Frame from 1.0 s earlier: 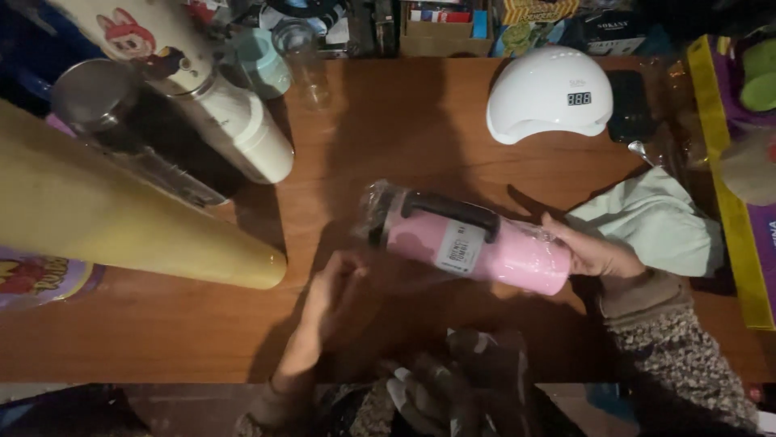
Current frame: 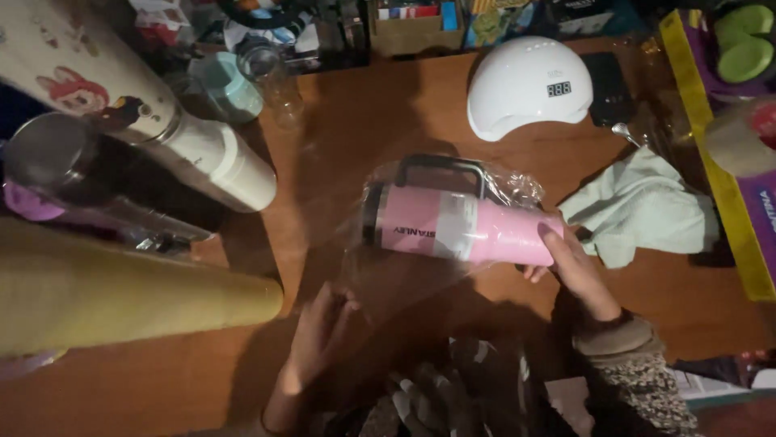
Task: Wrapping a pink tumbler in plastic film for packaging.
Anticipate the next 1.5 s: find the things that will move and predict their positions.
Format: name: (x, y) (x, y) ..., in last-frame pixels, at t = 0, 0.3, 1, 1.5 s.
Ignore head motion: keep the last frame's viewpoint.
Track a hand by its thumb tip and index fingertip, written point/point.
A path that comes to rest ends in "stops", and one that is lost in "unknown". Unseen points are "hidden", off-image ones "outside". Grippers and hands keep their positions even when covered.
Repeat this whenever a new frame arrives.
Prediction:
pink Stanley tumbler: (462, 227) (456, 224) (456, 195) (456, 200)
clear plastic film: (418, 249) (413, 248) (403, 250) (403, 258)
left hand: (357, 307)/(354, 302) (355, 317)/(355, 314) (365, 326)/(364, 320) (357, 326)/(355, 319)
right hand: (544, 231)/(529, 220) (548, 216)/(521, 212) (509, 247)/(542, 219) (473, 272)/(474, 260)

